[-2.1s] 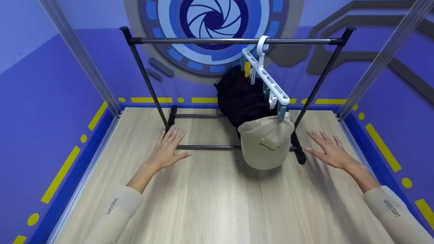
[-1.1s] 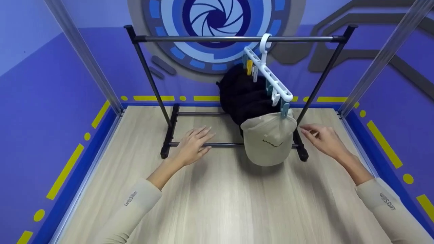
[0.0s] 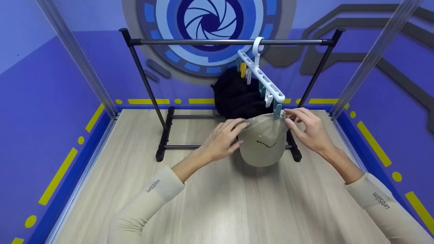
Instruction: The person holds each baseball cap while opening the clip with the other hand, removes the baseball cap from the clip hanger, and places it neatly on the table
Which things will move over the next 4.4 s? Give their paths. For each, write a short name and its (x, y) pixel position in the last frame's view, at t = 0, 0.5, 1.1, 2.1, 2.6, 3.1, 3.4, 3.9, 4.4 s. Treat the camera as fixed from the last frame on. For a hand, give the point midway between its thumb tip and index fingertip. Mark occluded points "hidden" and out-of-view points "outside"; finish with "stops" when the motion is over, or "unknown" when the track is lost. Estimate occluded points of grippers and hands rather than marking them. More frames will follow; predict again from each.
beige baseball cap: (262, 140) (265, 140) (266, 141) (264, 143) (265, 143) (261, 147) (257, 153) (255, 158) (249, 164)
left hand: (248, 135) (256, 132) (263, 128) (271, 123) (273, 122) (271, 125) (272, 130) (270, 136) (262, 141)
right hand: (287, 119) (285, 116) (280, 111) (277, 108) (278, 108) (275, 110) (276, 109) (278, 112) (284, 113)

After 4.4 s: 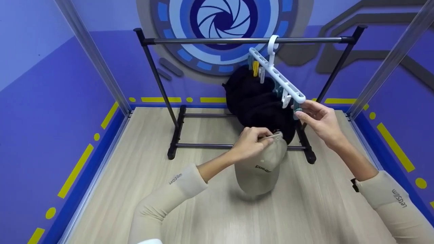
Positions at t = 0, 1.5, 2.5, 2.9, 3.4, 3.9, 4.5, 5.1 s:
beige baseball cap: (261, 165) (233, 177) (225, 180) (213, 169) (204, 163) (197, 162) (200, 172) (200, 172)
left hand: (275, 143) (233, 158) (207, 163) (193, 158) (183, 156) (172, 156) (167, 149) (182, 128)
right hand: (299, 114) (304, 134) (304, 145) (305, 146) (306, 147) (306, 149) (304, 153) (307, 150)

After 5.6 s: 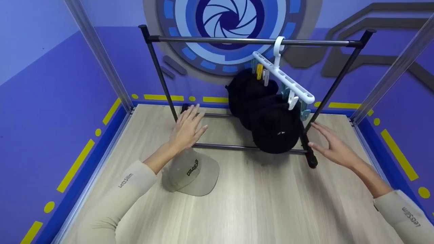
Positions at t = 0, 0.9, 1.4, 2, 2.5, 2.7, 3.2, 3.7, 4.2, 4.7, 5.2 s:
black cap with small white logo: (276, 129) (274, 128) (273, 134) (271, 137) (270, 141) (267, 144) (266, 146) (263, 150) (261, 156) (251, 158) (243, 162)
left hand: (209, 120) (273, 113) (279, 112) (282, 113) (281, 117) (281, 121) (281, 125) (279, 129) (277, 134) (268, 138) (256, 143)
right hand: (311, 136) (289, 104) (284, 105) (286, 101) (287, 101) (289, 101) (293, 101) (296, 101) (301, 104) (305, 113) (307, 120)

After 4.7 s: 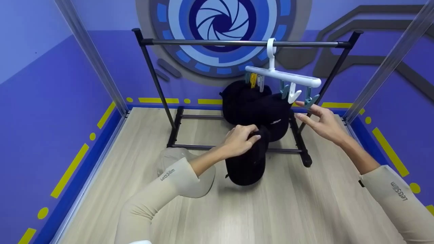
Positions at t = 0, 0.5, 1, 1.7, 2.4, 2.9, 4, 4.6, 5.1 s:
black cap with small white logo: (247, 159) (238, 162) (228, 166) (222, 171) (209, 173) (208, 174) (212, 178) stops
left hand: (262, 138) (251, 143) (237, 144) (216, 150) (193, 155) (190, 153) (231, 125) (258, 113) (268, 108)
right hand: (298, 113) (300, 119) (301, 125) (300, 131) (300, 137) (303, 138) (305, 126) (295, 112) (291, 100)

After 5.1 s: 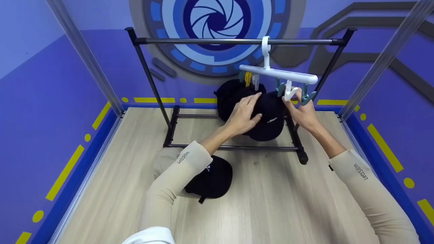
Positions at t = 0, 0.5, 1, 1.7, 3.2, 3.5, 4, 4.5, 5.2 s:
navy cap with white letter: (266, 117) (266, 120) (266, 123) (261, 126) (254, 136) (250, 138) (246, 144) (249, 158) (236, 171)
left hand: (263, 106) (270, 102) (270, 102) (269, 103) (265, 114) (263, 116) (259, 124) (260, 138) (245, 151)
right hand: (286, 98) (285, 87) (279, 87) (274, 86) (274, 88) (275, 90) (279, 90) (285, 106) (288, 127)

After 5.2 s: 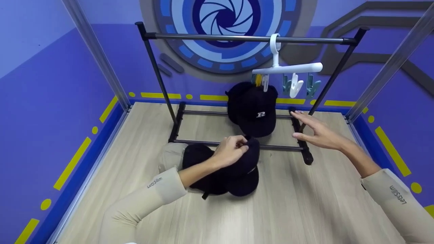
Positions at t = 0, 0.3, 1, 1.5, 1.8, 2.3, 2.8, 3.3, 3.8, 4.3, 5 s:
navy cap with white letter: (240, 168) (230, 168) stops
left hand: (250, 149) (235, 151) (211, 154) (210, 158) (209, 158) (208, 159) (210, 152) (215, 132) (224, 115) (247, 95) (260, 93)
right hand: (294, 127) (296, 133) (300, 139) (303, 141) (304, 141) unknown

